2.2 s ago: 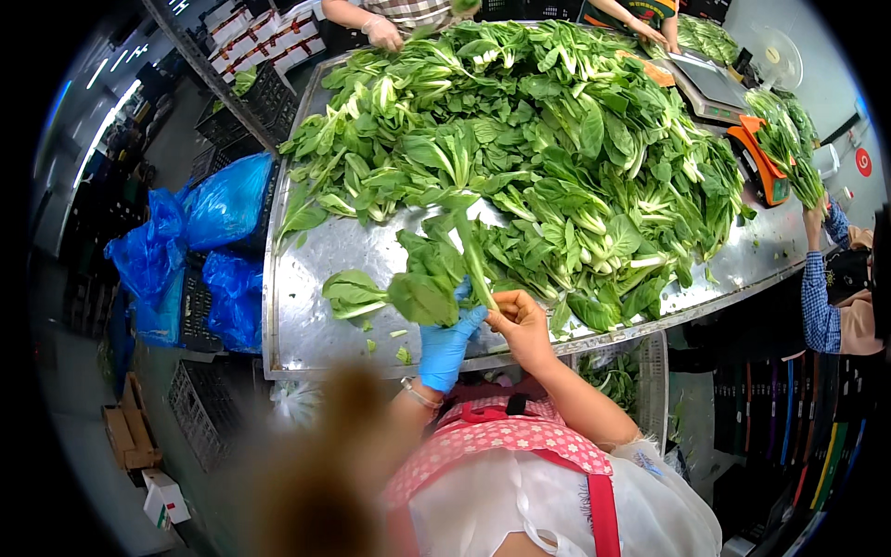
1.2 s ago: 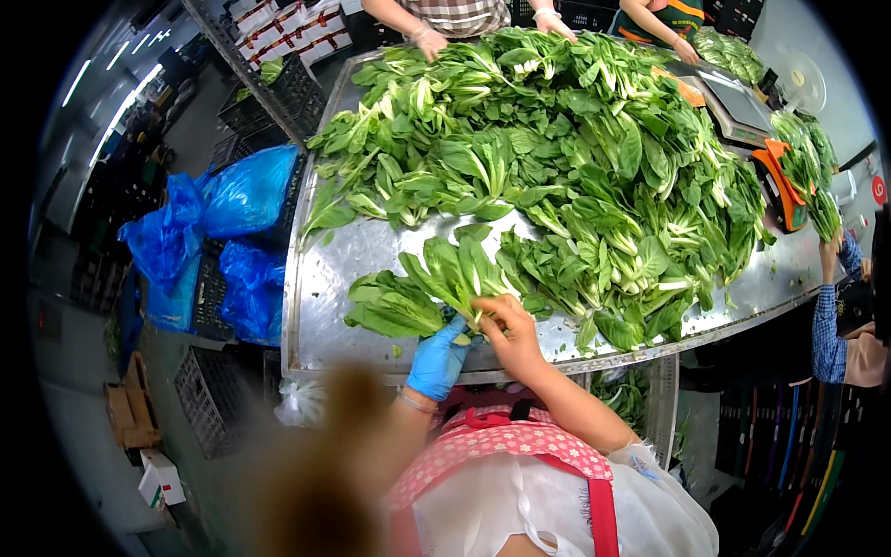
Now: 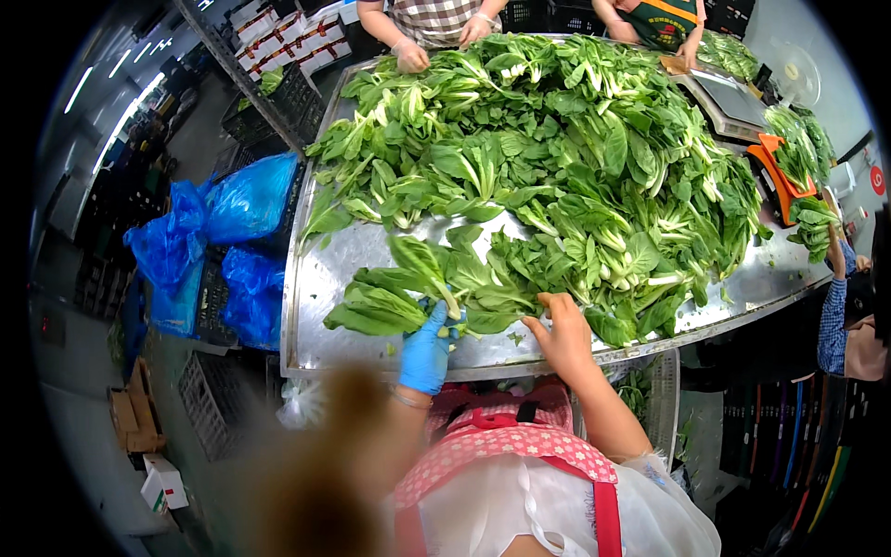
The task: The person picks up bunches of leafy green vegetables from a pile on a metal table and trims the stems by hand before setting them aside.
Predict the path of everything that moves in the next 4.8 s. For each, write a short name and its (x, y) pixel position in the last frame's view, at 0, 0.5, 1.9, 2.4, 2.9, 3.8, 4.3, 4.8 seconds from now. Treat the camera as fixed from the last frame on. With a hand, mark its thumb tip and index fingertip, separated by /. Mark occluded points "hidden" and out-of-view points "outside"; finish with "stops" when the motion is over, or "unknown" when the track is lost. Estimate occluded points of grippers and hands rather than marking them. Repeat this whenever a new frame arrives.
bunch of bok choy: (386, 306) (394, 313) (419, 316) (404, 321) (326, 335) (374, 328) (385, 319) (378, 320)
bok choy plant: (498, 298) (473, 276) (471, 298) (461, 301) (360, 295) hidden hidden hidden
bok choy plant: hidden hidden hidden hidden (471, 293) (410, 305) (409, 301) hidden
left hand: (441, 305)/(444, 296) (453, 314)/(454, 297) (477, 334)/(471, 316) (462, 332)/(461, 319) (364, 318)/(368, 306) (422, 351)/(421, 328) (426, 346)/(426, 320) (413, 342)/(411, 324)
right hand: (523, 319)/(534, 304) (475, 318)/(481, 319) (486, 338)/(492, 327) (479, 343)/(487, 341) (493, 320)/(500, 304) (432, 341)/(435, 318) (448, 322)/(449, 309) (500, 296)/(503, 280)

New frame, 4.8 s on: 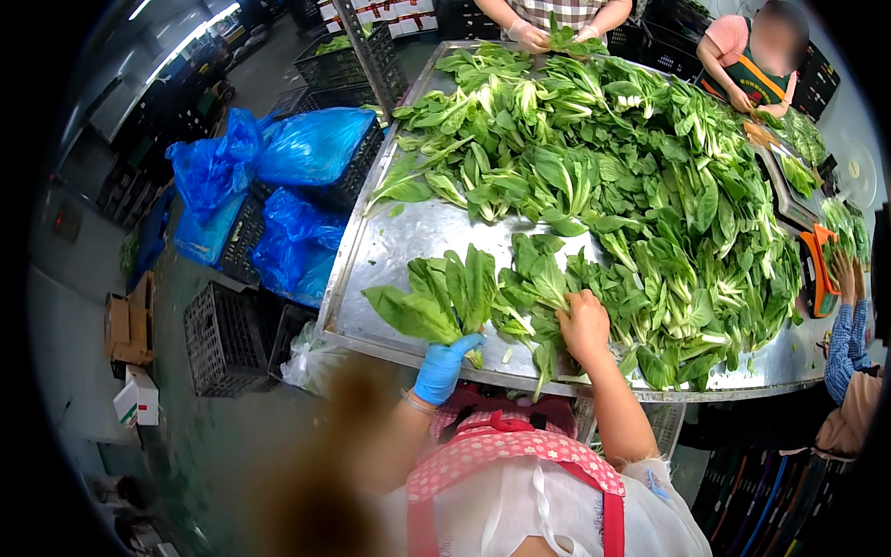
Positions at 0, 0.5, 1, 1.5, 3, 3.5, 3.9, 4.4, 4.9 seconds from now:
bunch of bok choy: (443, 306) (506, 295) (528, 300) (503, 318) (454, 290) (452, 307) (455, 306) (450, 306) (461, 309)
bok choy plant: hidden hidden hidden (547, 281) (501, 265) (479, 277) hidden hidden hidden
bok choy plant: hidden hidden hidden hidden (567, 300) (545, 322) (518, 284) (520, 292) (543, 302)
left hand: (475, 338)/(475, 319) (504, 337)/(487, 302) (511, 340)/(507, 321) (518, 360)/(525, 343) (502, 305)/(493, 299) (509, 329)/(505, 322) (506, 334)/(499, 324) (507, 335)/(498, 324) (508, 346)/(501, 330)
right hand: (563, 313)/(569, 297) (492, 331)/(501, 321) (530, 323)/(523, 327) (528, 331)/(538, 318) (537, 360)/(545, 349) (516, 338)/(518, 332) (514, 338)/(529, 330) (526, 339)/(528, 334) (523, 351)/(530, 343)

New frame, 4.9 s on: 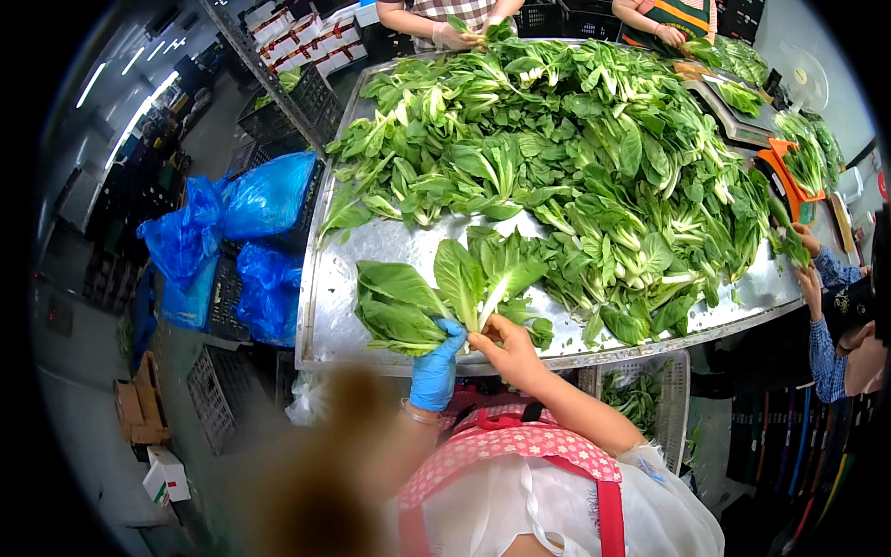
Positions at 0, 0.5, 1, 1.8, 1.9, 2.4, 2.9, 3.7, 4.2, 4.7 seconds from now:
bunch of bok choy: (405, 312) (381, 314) (397, 306) (460, 311) (451, 309) (441, 277) (406, 289) (412, 290) (408, 294) (425, 281)
bok choy plant: (477, 287) (398, 297) hidden hidden hidden hidden hidden hidden hidden hidden
large bok choy plant: hidden hidden hidden hidden hidden hidden hidden (568, 214) (572, 208) (622, 190)
left hand: (458, 336)/(447, 323) (417, 329)/(411, 316) (428, 331)/(431, 310) (493, 342)/(492, 321) (482, 334)/(483, 318) (484, 290)/(482, 269) (443, 298)/(443, 281) (448, 303)/(446, 286) (441, 312)/(441, 295) (466, 310)/(462, 294)
right hand: (474, 338)/(481, 329) (494, 331)/(517, 284) (455, 327)/(454, 298) (511, 327)/(510, 323) (530, 319)/(529, 316) (545, 312)/(557, 292) (589, 285)/(592, 235) (621, 224)/(636, 209) (585, 249)/(599, 219) (627, 221)/(621, 213)

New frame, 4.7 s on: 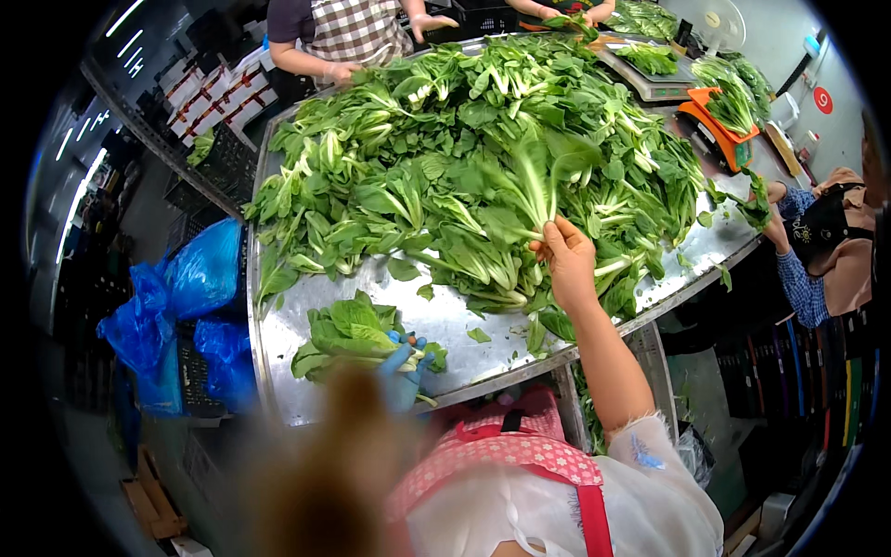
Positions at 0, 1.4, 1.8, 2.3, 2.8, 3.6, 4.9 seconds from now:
bunch of bok choy: (358, 331) (362, 316) (333, 319) (329, 333) (334, 335) (320, 330) (316, 331)
large bok choy plant: (533, 192) (434, 290) (357, 296) hidden hidden hidden hidden
bok choy plant: hidden hidden (446, 295) (404, 304) (381, 324) (360, 313) (365, 294)
left hand: (404, 350)/(396, 335) (419, 330)/(415, 316) (384, 332)/(381, 318) (385, 345)/(379, 330) (394, 347)/(388, 333) (368, 335)/(373, 325) (368, 343)/(356, 327)
right hand: (544, 223)/(537, 216) (430, 338)/(443, 329) (436, 359)/(439, 335) (405, 344)/(409, 338) (410, 353)/(405, 347) (404, 327)/(406, 330) (389, 330)/(385, 332)

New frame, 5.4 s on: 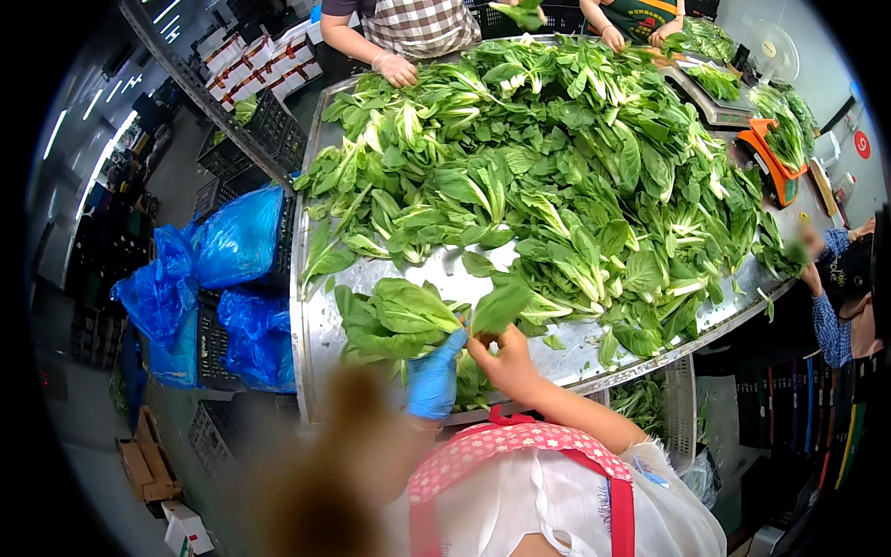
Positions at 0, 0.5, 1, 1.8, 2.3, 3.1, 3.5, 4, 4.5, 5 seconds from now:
bunch of bok choy: (401, 323) (397, 318) (405, 318) (423, 323) (430, 326) (414, 324) (384, 323) (413, 329) (430, 321) (400, 327)
small bok choy plant: hidden hidden hidden hidden (537, 300) (521, 300) (511, 284) (510, 292) (506, 299) (497, 297)
left hand: (456, 334)/(443, 311) (444, 333)/(435, 311) (455, 344)/(442, 314) (479, 345)/(466, 321) (480, 358)/(471, 329) (460, 347)/(455, 328) (428, 345)/(422, 322) (476, 347)/(465, 333) (497, 334)/(489, 326) (460, 332)/(452, 323)
right hand: (470, 337)/(477, 331) (509, 342)/(523, 320) (518, 310)/(528, 297) (481, 327)/(485, 315) (514, 313)/(513, 317) (548, 324)/(555, 314) (533, 309)/(530, 309) (525, 329)/(523, 315) (518, 332)/(520, 330) (508, 335)/(511, 328)

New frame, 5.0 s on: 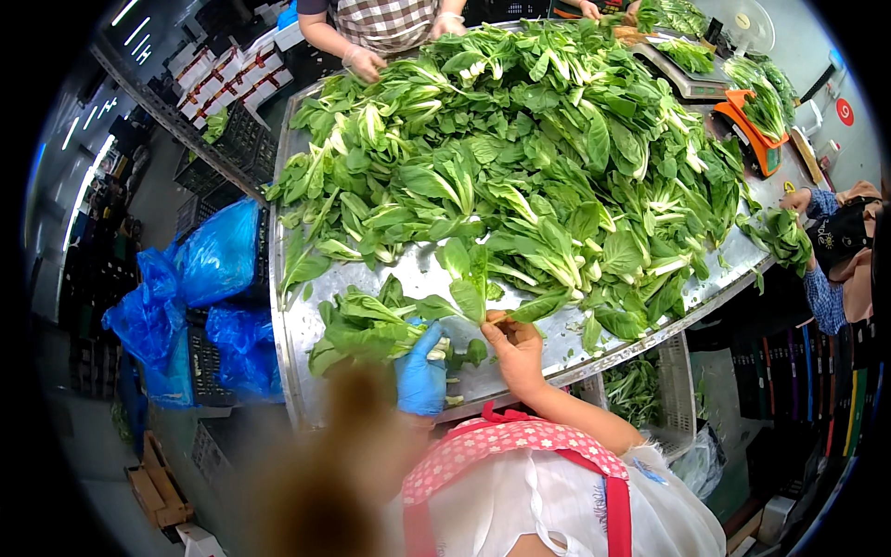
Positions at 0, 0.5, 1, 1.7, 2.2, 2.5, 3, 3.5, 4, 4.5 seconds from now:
bunch of bok choy: (376, 329) (387, 319) (384, 325) (379, 328) (414, 323) (436, 326) (440, 326) (420, 322) (397, 322) (397, 315)
small bok choy plant: (471, 291) (443, 314) (442, 303) (463, 304) (466, 317) hidden hidden hidden hidden hidden
bok choy plant: hidden hidden hidden (551, 256) (551, 256) (551, 256) (551, 256) (569, 247) (548, 229) (493, 265)
left hand: (436, 329)/(428, 320) (439, 334)/(436, 318) (432, 339)/(436, 321) (437, 339)/(433, 320) (459, 352)/(449, 337) (471, 358)/(458, 330) (478, 364)/(481, 338) (458, 342)/(469, 341) (441, 343)/(447, 337) (449, 328)/(451, 311)
right hand: (485, 329)/(488, 321) (463, 362)/(461, 353) (461, 335)/(460, 340) (477, 329)/(470, 329) (479, 324)/(479, 321) (482, 325)/(483, 311) (482, 334)/(484, 317) (575, 277)/(584, 266) (571, 260)/(568, 252) (509, 311)/(516, 300)

